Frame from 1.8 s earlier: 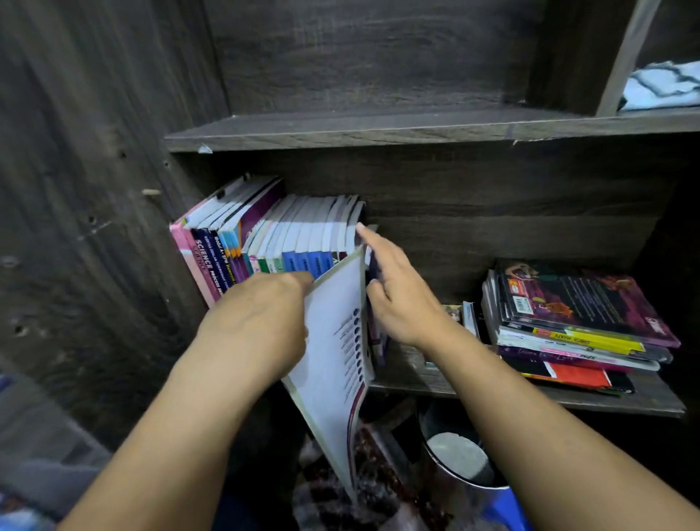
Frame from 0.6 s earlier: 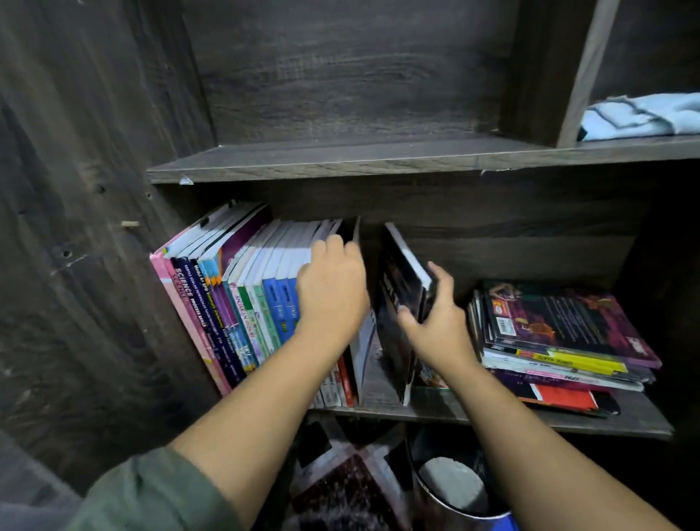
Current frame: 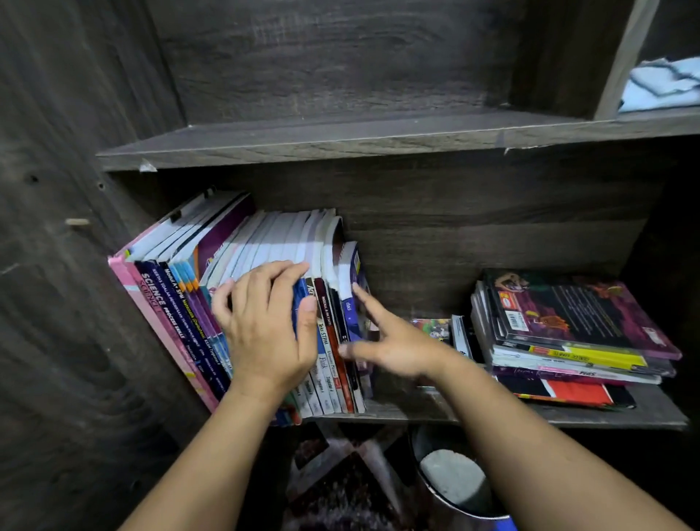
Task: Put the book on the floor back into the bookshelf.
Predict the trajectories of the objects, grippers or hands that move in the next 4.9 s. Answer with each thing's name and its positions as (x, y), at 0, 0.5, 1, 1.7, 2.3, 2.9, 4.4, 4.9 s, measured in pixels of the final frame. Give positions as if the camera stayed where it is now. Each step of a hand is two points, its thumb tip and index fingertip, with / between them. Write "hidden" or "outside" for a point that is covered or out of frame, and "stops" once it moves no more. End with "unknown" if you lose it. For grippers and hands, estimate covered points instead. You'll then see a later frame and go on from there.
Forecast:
blue-spined paperback: (353, 301) (352, 315) (356, 325) stops
dark maroon paperback: (577, 313) (577, 313) (577, 313) (577, 313) (577, 313) (572, 308) (373, 325) (369, 323)
left hand: (304, 289)/(301, 265) (329, 294)/(298, 266) (335, 302)/(313, 267) (335, 305)/(312, 265) (335, 305)/(311, 264) (336, 305)/(311, 263) (328, 305)/(312, 264) (328, 304)/(309, 263)
right hand: (333, 350)/(350, 283) (348, 375)/(356, 291) (458, 339)/(454, 309) (503, 366)/(501, 297) (511, 361)/(500, 296) (518, 351)/(516, 305) (399, 347)/(382, 322) (468, 347)/(464, 304)

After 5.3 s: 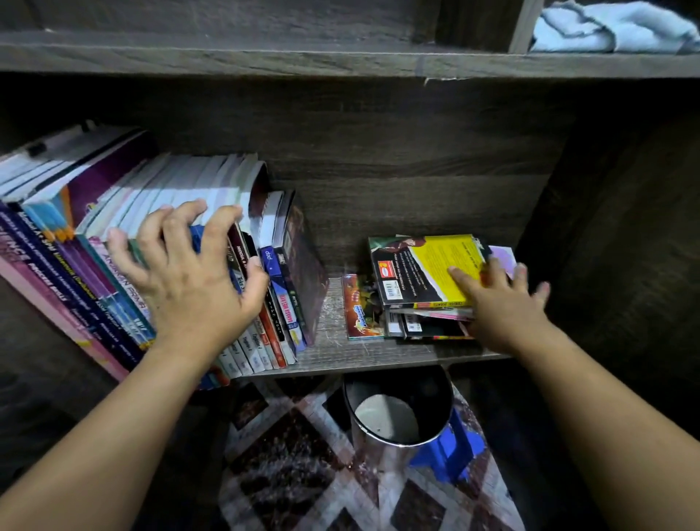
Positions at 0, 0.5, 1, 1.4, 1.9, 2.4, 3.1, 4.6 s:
yellow and black paperback: (429, 270) (386, 272) (296, 264) (300, 276) stops
lilac and white cartoon book: (501, 261) (501, 261) (501, 261) (501, 261) (453, 273) (445, 268) (294, 259) (309, 275)
right hand: (460, 316)/(448, 261) (426, 275)/(409, 256) (299, 306)/(293, 239) (304, 320)/(304, 258) (431, 314)/(446, 270) (492, 303)/(471, 276) (310, 296)/(298, 222) (473, 311)/(457, 280)

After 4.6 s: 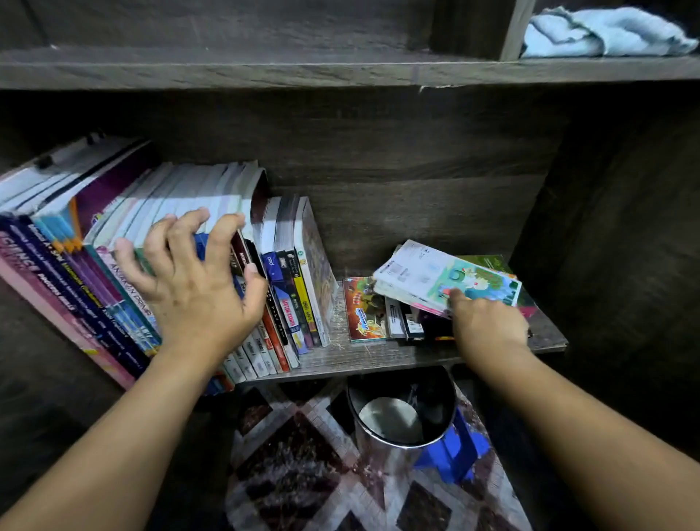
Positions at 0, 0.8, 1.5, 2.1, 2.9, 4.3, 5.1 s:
white and green cartoon book: (446, 278) (424, 245) (309, 282) stops
pink and grey SPM book: hidden (437, 291) (437, 291) (437, 291) (437, 262) (318, 285) (318, 285)
orange comic with green spine: (366, 310) (366, 310) (366, 310) (366, 310) (366, 310) (364, 299) (374, 281)
right hand: (473, 311)/(456, 281) (453, 270)/(436, 249) (315, 341)/(320, 274) (341, 310)/(327, 267) (479, 273)/(468, 251) (349, 336)/(346, 317) (384, 298)/(370, 267)

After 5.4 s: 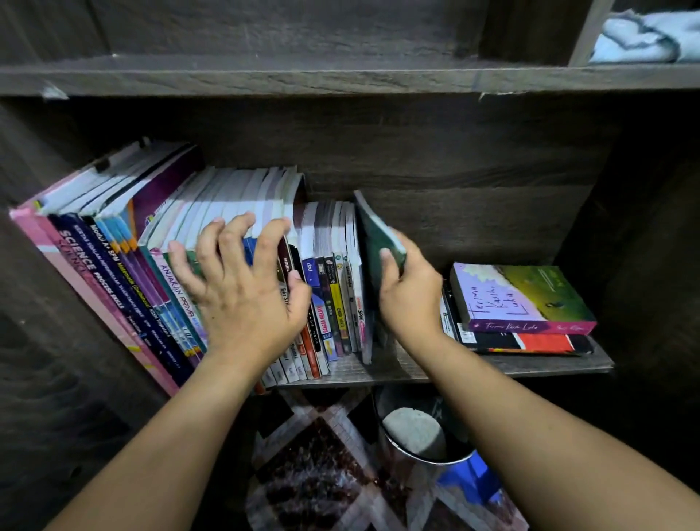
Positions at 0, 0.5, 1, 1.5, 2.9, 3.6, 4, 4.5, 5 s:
orange comic with green spine: (378, 252) (365, 280) stops
thick purple novel: (522, 298) (522, 298) (522, 298) (531, 296) (382, 277) stops
black and red book: (533, 343) (533, 343) (533, 343) (538, 331) (370, 302) stops
navy book with colourful thumbnails: (450, 320) (450, 320) (450, 320) (450, 320) (450, 320) (494, 313) (499, 314) (467, 290) (414, 265)
right hand: (386, 250)/(387, 226) (353, 307)/(365, 259) (431, 340)/(429, 288) (471, 328)/(472, 279) (370, 332)/(402, 254) (474, 352)/(486, 301) (481, 337)/(541, 298) (472, 272)/(512, 225) (397, 310)/(402, 250)

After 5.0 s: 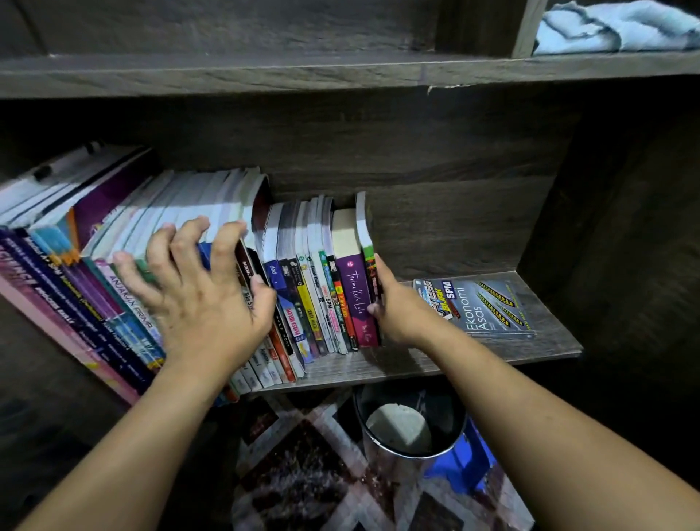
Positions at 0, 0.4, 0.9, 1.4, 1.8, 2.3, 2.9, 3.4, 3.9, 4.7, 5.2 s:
thick purple novel: (353, 280) (353, 280) (353, 280) (353, 280) (353, 280) (353, 280) (351, 263) (348, 276) (450, 394) (365, 272) (355, 279)
grey Ekonomi Asas book: (472, 307) (472, 307) (473, 308) (467, 307) (397, 250) (379, 271) (354, 277) stops
right hand: (370, 308)/(372, 247) (463, 320)/(493, 304) (406, 334)/(444, 302) (428, 319)/(421, 296) (414, 232)/(413, 215) (372, 287)/(383, 227) (344, 310)/(342, 261) (340, 299)/(357, 262) (389, 283)/(409, 272) (359, 328)/(375, 275) (343, 292)/(362, 211)

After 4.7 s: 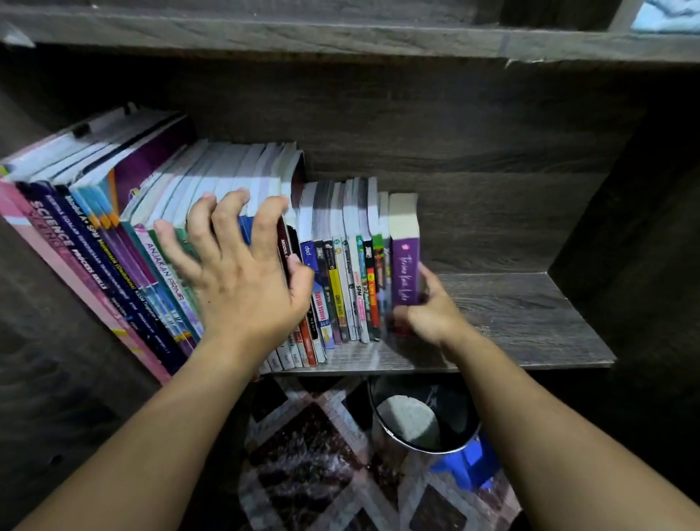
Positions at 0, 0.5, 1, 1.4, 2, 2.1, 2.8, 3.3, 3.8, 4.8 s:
blue-spined paperback: (313, 274) (313, 274) (313, 274) (313, 274) (313, 274) (313, 274) (313, 274) (313, 274) (313, 274) (357, 270)
dark maroon paperback: (324, 274) (324, 274) (324, 274) (324, 274) hidden hidden hidden hidden hidden (371, 285)
yellow and black paperback: (334, 278) (334, 278) (334, 278) (334, 278) hidden hidden hidden hidden hidden (379, 285)
lilac and white cartoon book: (341, 274) (341, 274) (341, 274) (341, 274) (343, 255) (343, 252) (345, 227) (298, 269) (286, 298) (323, 282)
white and green cartoon book: (348, 274) (348, 274) (348, 274) (348, 274) (351, 255) (351, 252) (355, 227) (312, 268) (308, 301) (332, 281)
thick purple novel: (405, 261) (412, 266) (431, 249) (431, 249) (431, 249) (431, 249) (431, 249) (431, 249) (431, 249) (460, 249)
navy book with colourful thumbnails: (378, 263) (378, 263) (378, 263) (378, 263) (378, 263) (378, 263) (378, 263) (378, 263) (378, 263) (398, 229)
left hand: (288, 258)/(269, 203) (288, 260)/(270, 201) (290, 261)/(271, 203) (290, 261)/(270, 204) (368, 283)/(360, 223) (376, 284)/(361, 246) (359, 274)/(352, 198) (303, 334)/(307, 237) (291, 361)/(289, 265) (362, 275)/(326, 218)
right hand: (386, 318)/(405, 264) (376, 279)/(403, 196) (362, 283)/(369, 219) (370, 279)/(370, 212) (418, 270)/(400, 211) (416, 271)/(398, 214) (401, 271)/(391, 214) (331, 271)/(311, 234) (329, 264)/(319, 227) (351, 269)/(366, 222)

